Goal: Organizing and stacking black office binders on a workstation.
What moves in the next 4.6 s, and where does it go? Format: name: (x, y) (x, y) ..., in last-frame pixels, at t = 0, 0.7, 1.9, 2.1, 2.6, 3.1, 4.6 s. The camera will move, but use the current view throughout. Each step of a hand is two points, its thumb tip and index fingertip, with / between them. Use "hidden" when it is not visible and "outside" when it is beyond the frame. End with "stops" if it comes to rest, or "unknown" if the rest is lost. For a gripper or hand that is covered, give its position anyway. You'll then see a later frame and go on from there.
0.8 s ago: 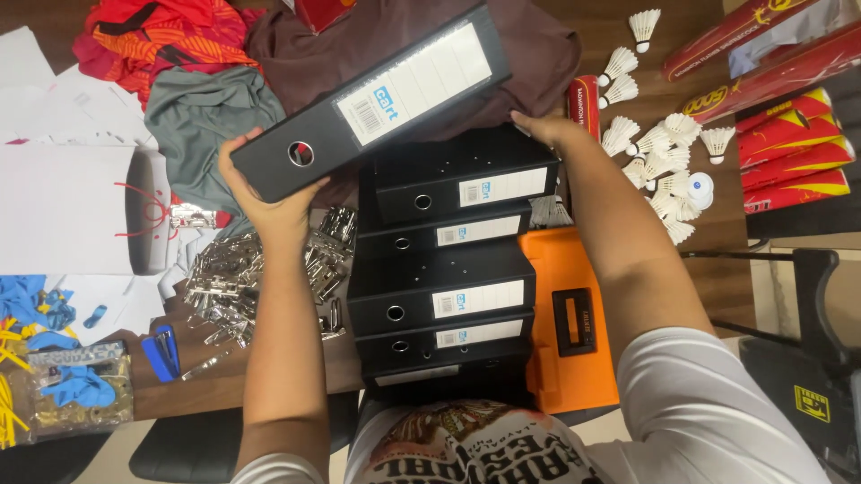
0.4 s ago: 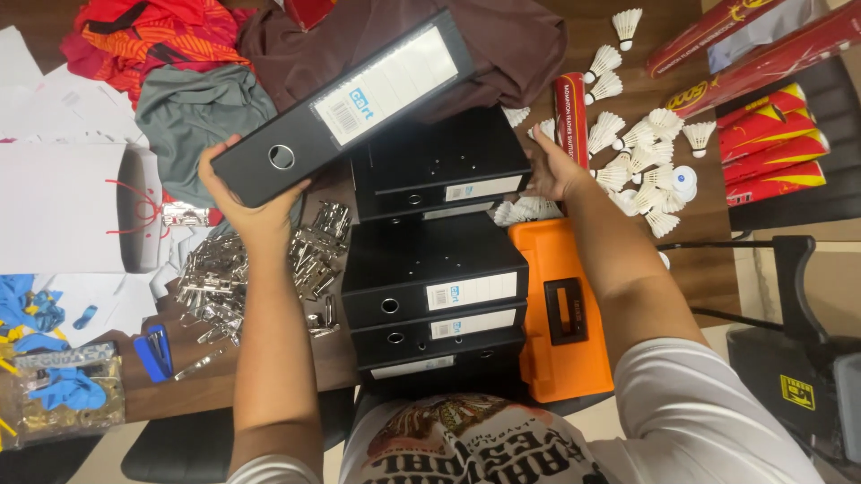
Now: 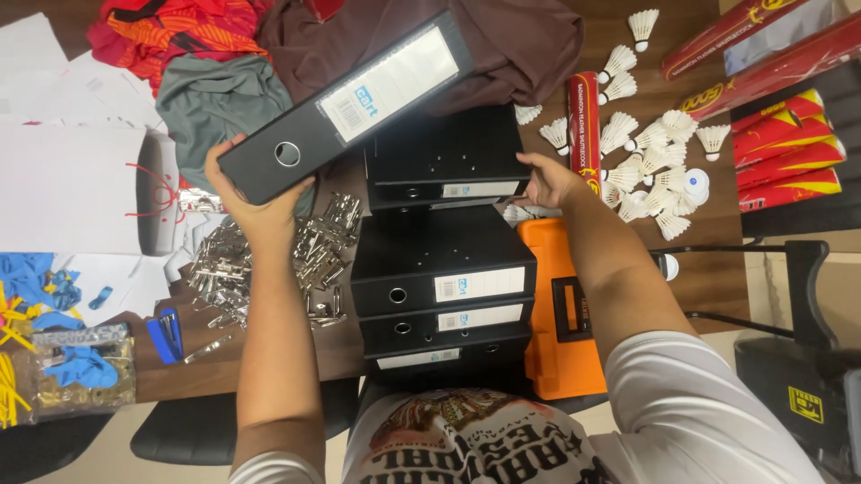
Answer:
black lever arch binder with white label: (347, 110) (332, 109) (451, 241) stops
black lever arch binder with white label: (448, 188) (457, 157) (444, 144) (445, 143) (443, 145) (441, 119) (438, 142)
left hand: (315, 180)/(229, 144) (308, 179)/(218, 152) (355, 152)/(363, 133) (338, 147)/(345, 125) (337, 162)/(346, 138) (334, 156)/(342, 133) (340, 154)/(344, 129)
right hand: (519, 155)/(504, 168) (534, 138)/(517, 154) (566, 135)/(539, 177) (577, 131)/(548, 119) (551, 148)/(524, 152) (547, 140)/(529, 136) (548, 124)/(531, 105)

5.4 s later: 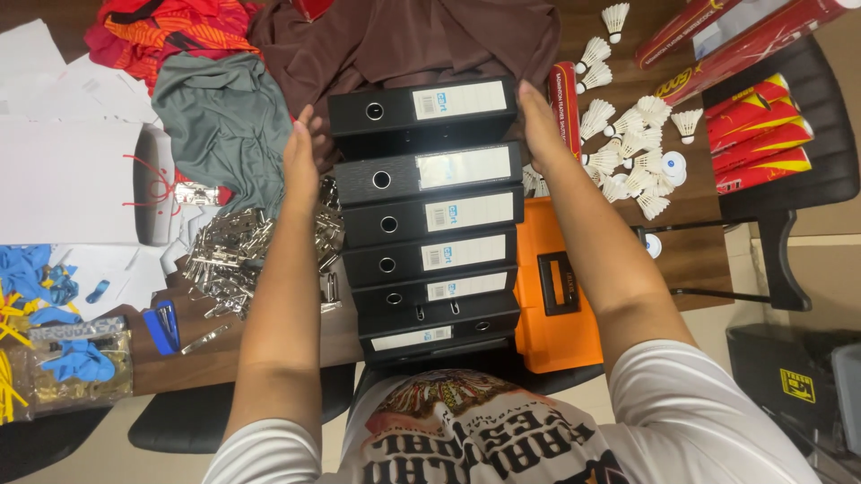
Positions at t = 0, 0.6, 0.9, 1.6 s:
left hand: (296, 124)/(309, 108) (372, 227)/(372, 209) (385, 279)/(388, 265) (272, 362)/(277, 347)
right hand: (526, 86)/(516, 81) (565, 199)/(569, 186) (510, 246)/(514, 229) (385, 282)/(382, 266)

